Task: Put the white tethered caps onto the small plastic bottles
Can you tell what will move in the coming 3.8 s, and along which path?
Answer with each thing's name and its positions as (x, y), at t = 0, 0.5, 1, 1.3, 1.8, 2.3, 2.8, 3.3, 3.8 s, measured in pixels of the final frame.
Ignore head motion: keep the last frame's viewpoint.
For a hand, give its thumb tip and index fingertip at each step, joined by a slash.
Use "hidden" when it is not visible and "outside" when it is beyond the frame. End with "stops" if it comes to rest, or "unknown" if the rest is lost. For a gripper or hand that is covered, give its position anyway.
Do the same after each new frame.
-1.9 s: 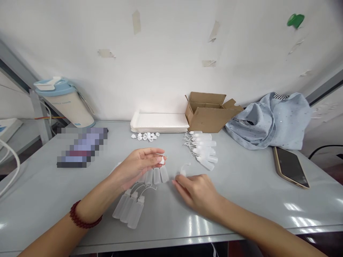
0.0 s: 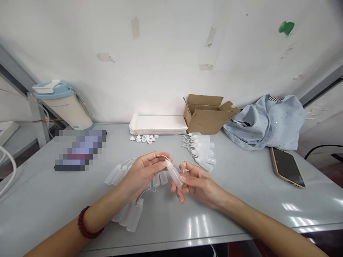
small translucent plastic bottle: (175, 176) (177, 174) (181, 172) (181, 174) (179, 167) (179, 169) (180, 171) (180, 169) (180, 172)
white bottle cap: (169, 165) (168, 169) (171, 170) (171, 172) (169, 168) (170, 169) (171, 172) (171, 171) (171, 174)
left hand: (168, 162)/(170, 157) (171, 164)/(168, 172) (173, 170)/(173, 171) (173, 173)/(172, 182) (171, 170)/(171, 178) (172, 174)/(174, 177) (171, 173)/(166, 186) (172, 171)/(172, 177) (173, 176)/(164, 189)
right hand: (180, 177)/(184, 174) (182, 170)/(186, 173) (184, 162)/(184, 168) (184, 162)/(184, 170) (181, 166)/(178, 166) (181, 166)/(179, 174) (182, 170)/(178, 173) (182, 168)/(179, 171) (183, 169)/(180, 174)

